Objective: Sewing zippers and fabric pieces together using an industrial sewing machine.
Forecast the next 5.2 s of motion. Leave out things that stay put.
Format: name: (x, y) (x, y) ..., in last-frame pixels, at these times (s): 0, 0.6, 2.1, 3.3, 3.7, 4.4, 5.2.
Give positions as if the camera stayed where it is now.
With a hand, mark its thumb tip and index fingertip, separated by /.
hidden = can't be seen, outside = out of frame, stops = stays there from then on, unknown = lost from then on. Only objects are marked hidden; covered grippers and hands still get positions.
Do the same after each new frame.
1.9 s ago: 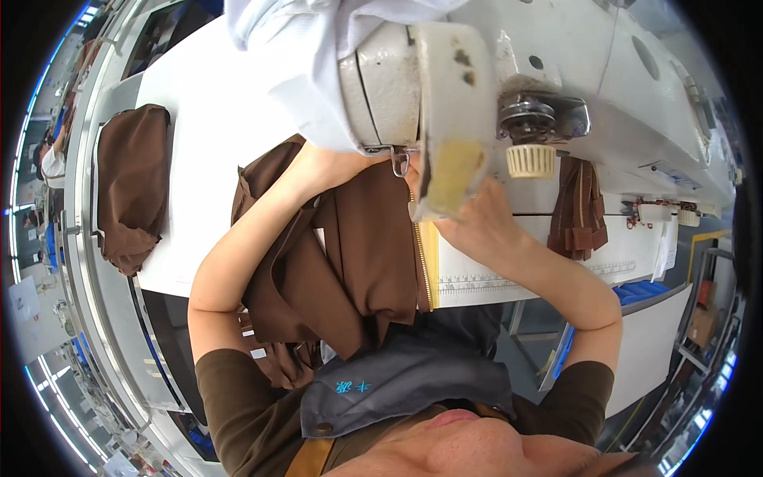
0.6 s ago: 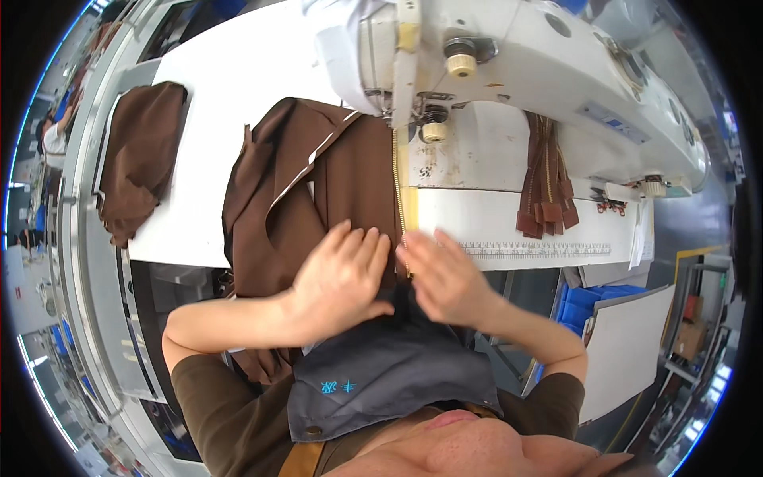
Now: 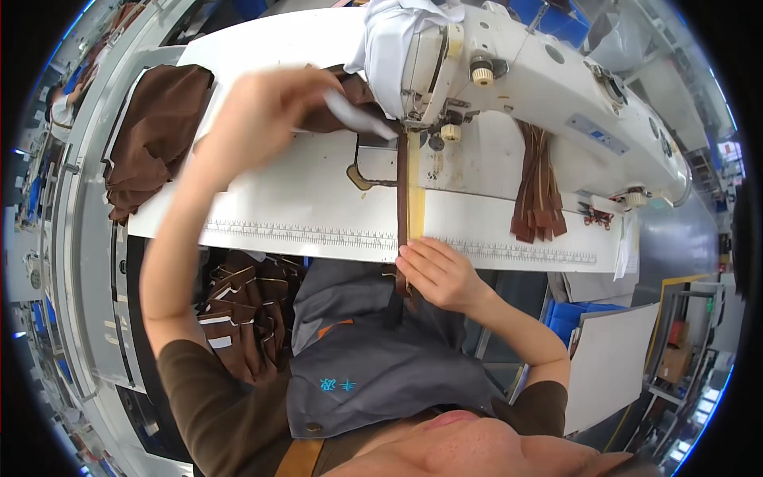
brown fabric lining with white strips: (328, 105) (316, 164) (306, 96) (308, 61) (314, 54) (289, 168) (305, 150)
brown zipper with gold teeth: (403, 209) (402, 199) (406, 192) (424, 209) (413, 194) (409, 211) (411, 215)
left hand: (320, 109)/(321, 105) (371, 257)/(384, 243) (379, 154)/(388, 149) (370, 139)/(387, 129) (346, 107)/(367, 100) (351, 246)/(341, 241) (380, 145)/(379, 135)
right hand: (412, 270)/(405, 258) (409, 265)/(401, 254) (414, 189)/(405, 178) (413, 176)/(412, 170) (407, 197)/(411, 170) (394, 195)/(383, 175) (409, 180)/(403, 166)

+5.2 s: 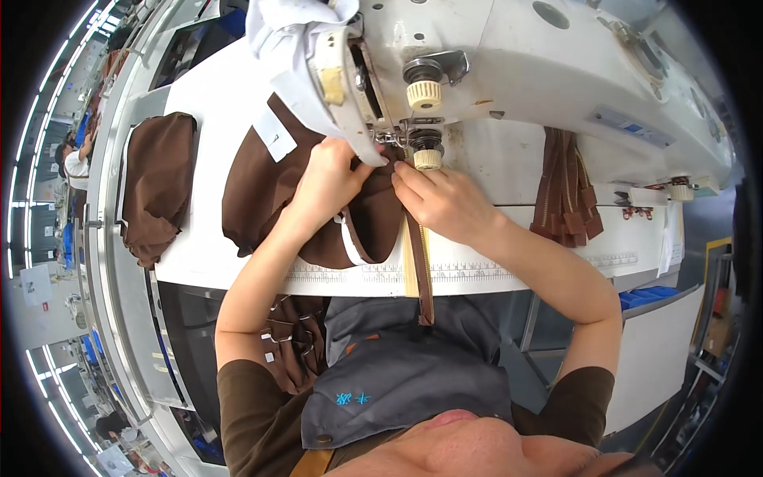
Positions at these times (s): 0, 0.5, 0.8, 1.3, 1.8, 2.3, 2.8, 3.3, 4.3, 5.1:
brown fabric lining with white strips: (292, 185) (292, 194) (291, 194) (293, 173) (285, 165) (272, 168) (307, 194) (294, 153) (287, 125) (291, 128)
brown zipper with gold teeth: (416, 238) (412, 242) (413, 242) (407, 232) (409, 230) (411, 229) (405, 212) (400, 176) (401, 157) (398, 154)
left hand: (375, 160)/(372, 149) (371, 171)/(379, 162) (370, 169)/(383, 159) (365, 169)/(384, 152) (366, 187)/(379, 178) (321, 250)/(311, 230) (384, 282)/(392, 277) (389, 222)/(392, 215) (379, 173)/(388, 167) (381, 170)/(390, 161)
right hand: (413, 195)/(402, 181) (412, 199)/(400, 182) (415, 199)/(401, 182) (411, 190)/(398, 170) (481, 158)/(474, 135) (431, 311)/(420, 297) (424, 288)/(417, 278) (420, 232)/(415, 224) (444, 175)/(436, 164) (414, 167)/(410, 158)

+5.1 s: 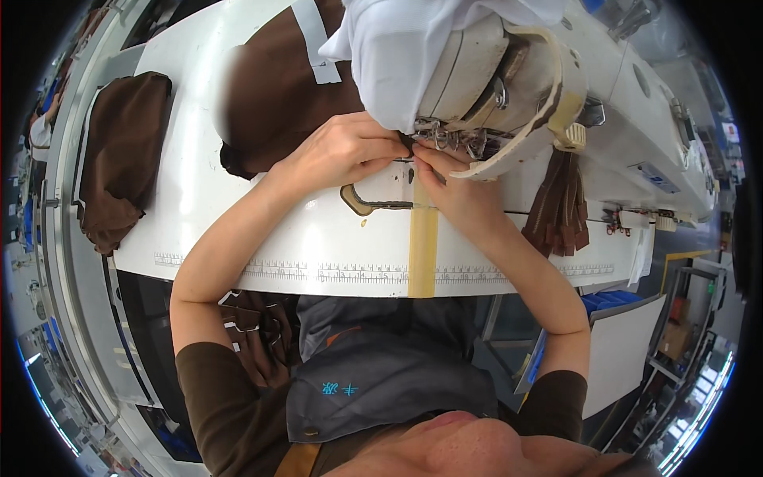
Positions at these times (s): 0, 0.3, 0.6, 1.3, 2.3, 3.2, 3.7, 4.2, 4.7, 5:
brown fabric lining with white strips: (288, 101) (287, 84) (278, 81) (224, 218) (200, 238) (302, 259) (325, 263) (334, 267) (222, 324) (256, 359)
brown zipper with gold teeth: (407, 145) (407, 141) (385, 145) (307, 164) (227, 223) (356, 181) (368, 194) (365, 190) (225, 275) (243, 320)
left hand: (385, 161)/(399, 153) (379, 158)/(393, 153) (373, 145)/(376, 135) (278, 250)/(289, 245) (156, 283)/(147, 267) (240, 187)/(239, 149) (258, 188)/(262, 150) (265, 191)/(252, 172) (141, 315)/(126, 314) (171, 360)/(162, 363)
right hand: (420, 162)/(419, 152) (422, 152)/(429, 150) (426, 163)/(428, 153) (288, 256)/(290, 250) (302, 161)/(325, 138) (441, 234)/(449, 204) (445, 240)/(438, 208) (452, 226)/(453, 207) (360, 270)/(358, 261) (371, 291)/(365, 285)

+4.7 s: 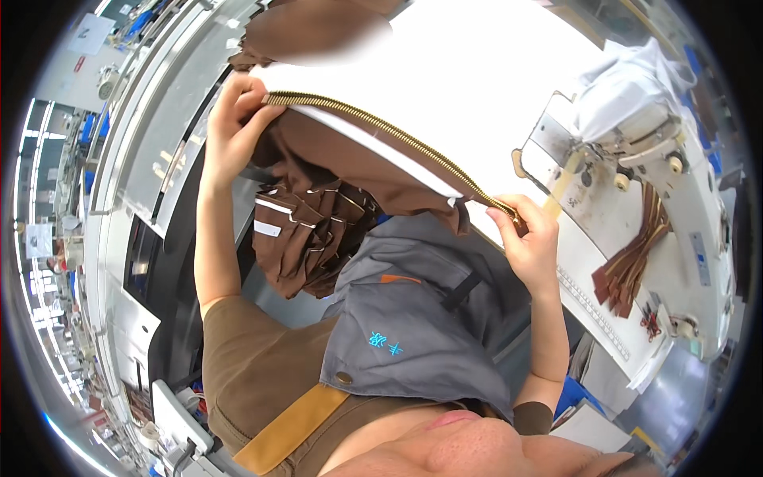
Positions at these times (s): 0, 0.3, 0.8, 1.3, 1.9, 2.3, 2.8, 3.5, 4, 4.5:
brown fabric lining with white strips: (364, 165) (362, 217) (392, 220) (407, 241) (411, 231) (433, 229) (411, 232) (424, 235) (418, 231) (384, 216)
brown zipper with gold teeth: (399, 134) (380, 178) (408, 204) (424, 206) (427, 221) (442, 232) (419, 232) (428, 219) (424, 218) (395, 207)
left hand: (277, 108)/(267, 94) (259, 168)/(251, 162) (290, 210)/(306, 208) (296, 215)/(326, 210) (362, 216)/(361, 175) (391, 204)/(375, 170) (349, 214)/(375, 176) (380, 214)/(374, 175) (368, 184)/(374, 174) (326, 156)/(331, 143)
right hand: (499, 209)/(502, 201) (497, 229)/(491, 224) (534, 253)/(527, 258) (532, 281)/(528, 282) (502, 284)/(506, 280) (504, 270)/(504, 268) (486, 268)/(490, 255) (486, 262)/(491, 242) (481, 267)/(481, 250) (469, 269)/(468, 258)

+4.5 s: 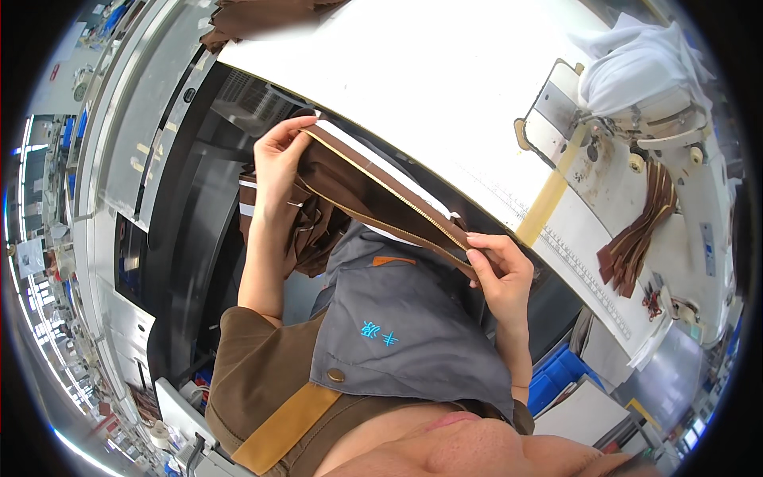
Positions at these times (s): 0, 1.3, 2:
brown fabric lining with white strips: (376, 193) (296, 194) hidden
left hand: (309, 131)/(314, 117) (309, 215)/(290, 182) (628, 231)/(620, 241)
right hand: (470, 249)/(469, 237) (606, 256)/(604, 246) (663, 250)/(657, 251)

